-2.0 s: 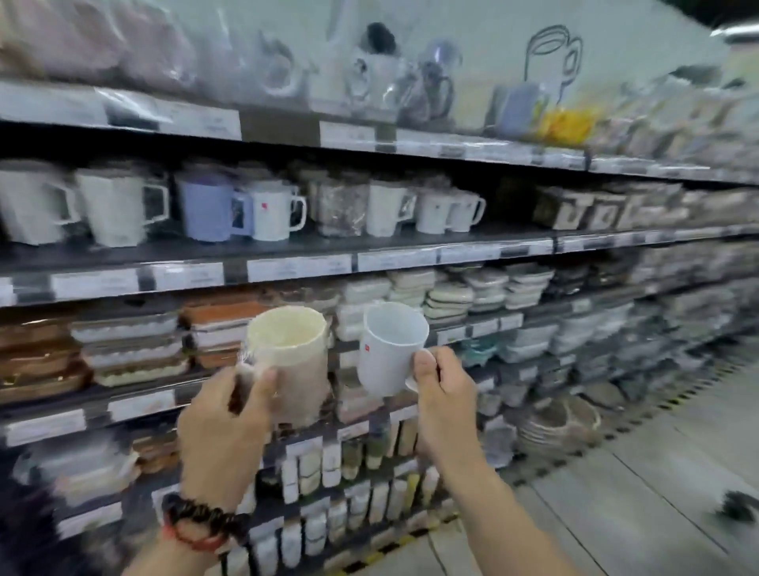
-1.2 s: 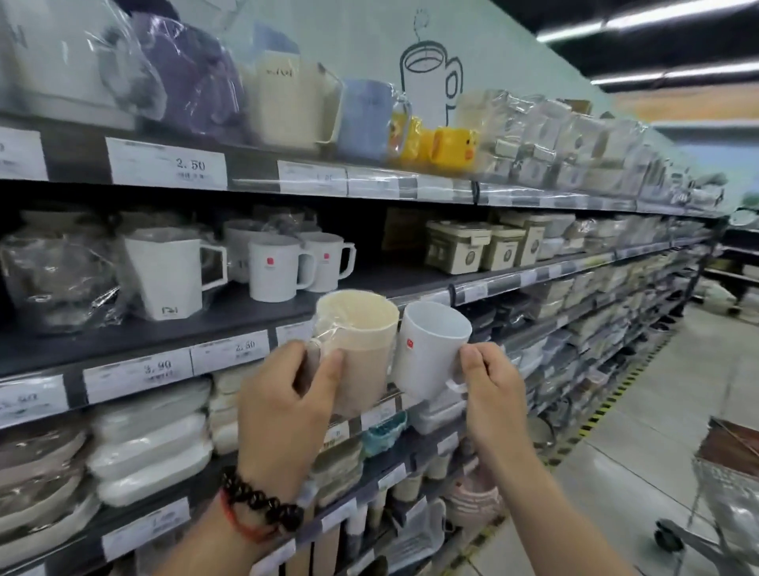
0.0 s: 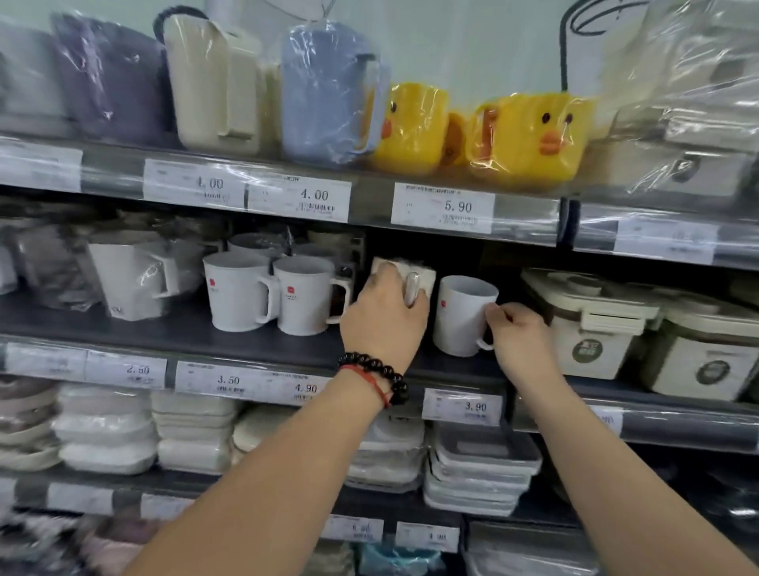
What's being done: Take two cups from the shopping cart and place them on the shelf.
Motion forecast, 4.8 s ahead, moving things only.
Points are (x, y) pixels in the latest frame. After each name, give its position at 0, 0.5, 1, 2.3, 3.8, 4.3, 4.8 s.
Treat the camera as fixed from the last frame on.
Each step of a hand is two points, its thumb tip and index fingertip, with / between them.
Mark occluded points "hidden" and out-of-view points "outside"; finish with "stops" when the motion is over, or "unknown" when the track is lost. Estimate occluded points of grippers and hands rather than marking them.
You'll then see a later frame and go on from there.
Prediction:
beige mug in plastic wrap: (406, 283) (410, 304) (393, 293) (371, 282) (384, 249) (384, 246) (370, 235)
small white mug with red logo: (464, 315) (464, 313) (458, 308) (435, 292) stops
left hand: (422, 288)/(397, 289) (411, 287)/(409, 243) (415, 296)/(422, 256) (394, 380)/(373, 356) (382, 393)/(370, 383) (383, 399)/(369, 384) (382, 377)/(374, 356)
right hand: (494, 302)/(485, 324) (458, 306)/(480, 277) (453, 302)/(491, 270) (357, 288)/(393, 255) (383, 256)/(421, 251) (384, 254)/(415, 251) (381, 265)/(382, 257)

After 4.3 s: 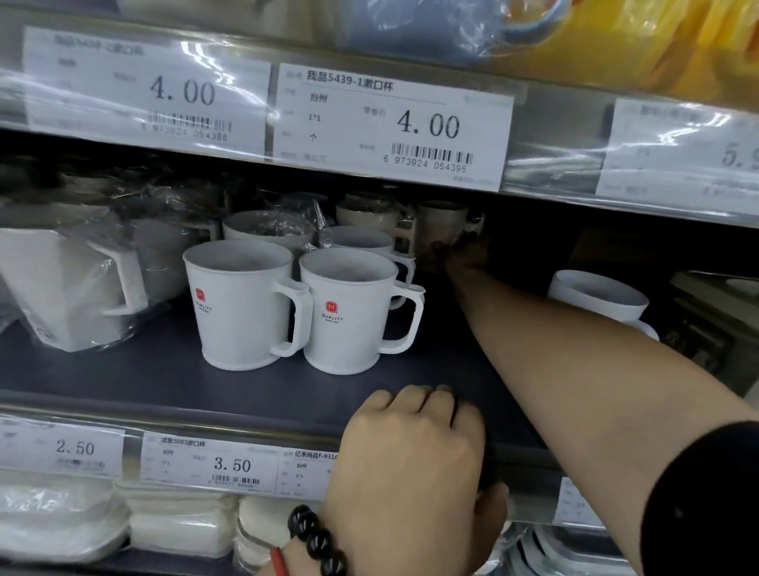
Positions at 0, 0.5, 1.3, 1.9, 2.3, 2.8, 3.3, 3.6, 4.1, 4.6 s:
beige mug in plastic wrap: (440, 233) (452, 220) stops
small white mug with red logo: (598, 299) (598, 299) (504, 303) (448, 263) stops
left hand: (501, 505)/(456, 459) (500, 470)/(469, 418) (486, 470)/(460, 393) (471, 481)/(437, 436) (470, 479)/(438, 429) (467, 481)/(435, 433) (467, 485)/(434, 438) (467, 491)/(436, 438) (482, 464)/(453, 405) (372, 513)/(328, 439)
right hand: (431, 241)/(469, 238) (449, 262)/(451, 250) (505, 302)/(521, 274) (455, 263)/(458, 236) (455, 256)/(459, 229) (482, 223)/(478, 232) (499, 219)/(487, 236) (481, 283)/(482, 275) (523, 280)/(510, 269) (406, 456)/(385, 425)

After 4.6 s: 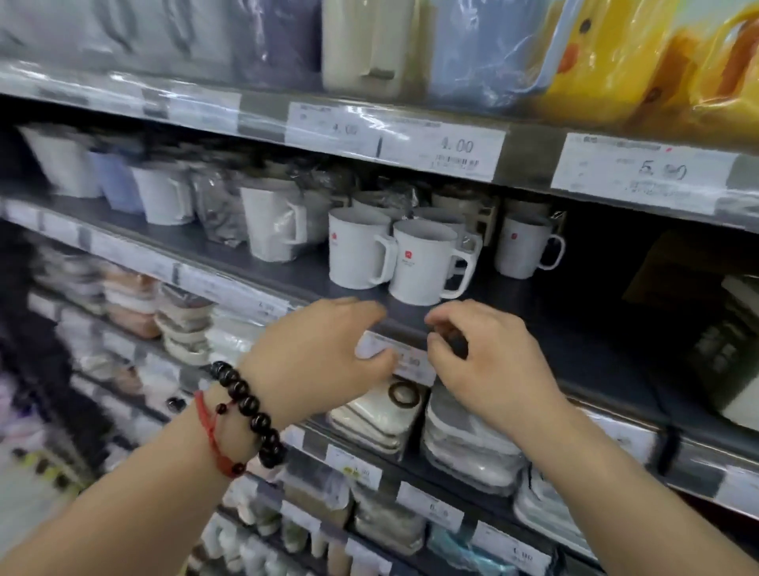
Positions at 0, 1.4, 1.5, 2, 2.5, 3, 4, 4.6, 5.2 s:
left hand: (402, 346)/(390, 316) outside outside outside outside outside outside outside outside
right hand: (431, 336)/(424, 320) outside outside outside outside outside outside outside outside

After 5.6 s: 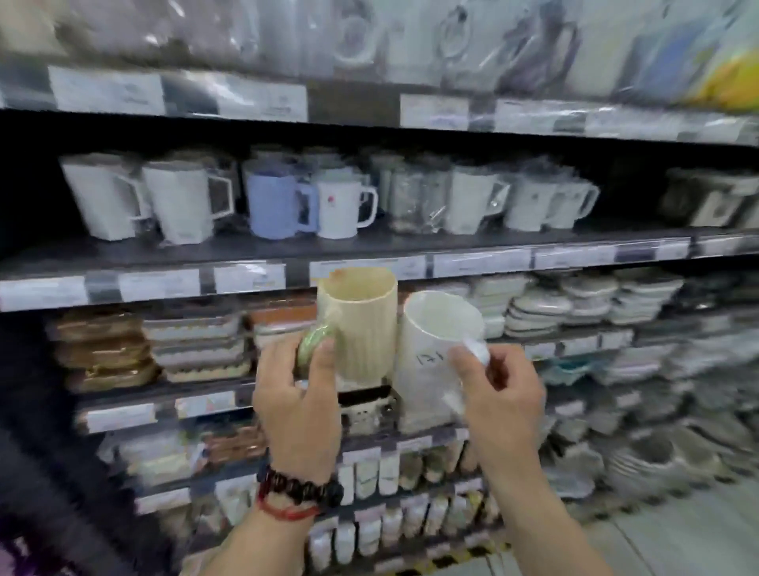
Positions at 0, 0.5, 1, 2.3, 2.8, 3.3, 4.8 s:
cream ribbed mug with green handle: (358, 323) (634, 261) (637, 205) (689, 191) (686, 188) (665, 189) (593, 180)
white wrapped mug marked 171: (436, 350) (704, 286) (669, 191) hidden hidden (584, 166) hidden
left hand: (327, 339)/(329, 343) (603, 268)/(598, 269) (614, 211)/(606, 212) (667, 199)/(651, 197) (663, 196)/(652, 195) (651, 198)/(640, 200) (631, 244)/(633, 222)
right hand: (460, 347)/(472, 367) (726, 283)/(733, 302) (693, 182)/(694, 198) unknown

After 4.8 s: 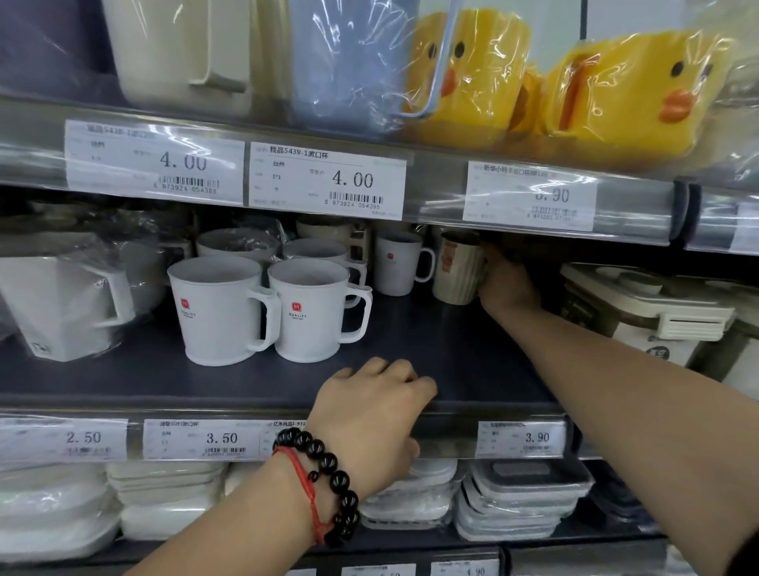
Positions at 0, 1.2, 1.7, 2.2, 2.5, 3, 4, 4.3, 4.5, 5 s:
left hand: (425, 421)/(442, 371) (47, 553)/(38, 480) unknown
right hand: (484, 251)/(481, 247) (123, 508)/(114, 484) unknown

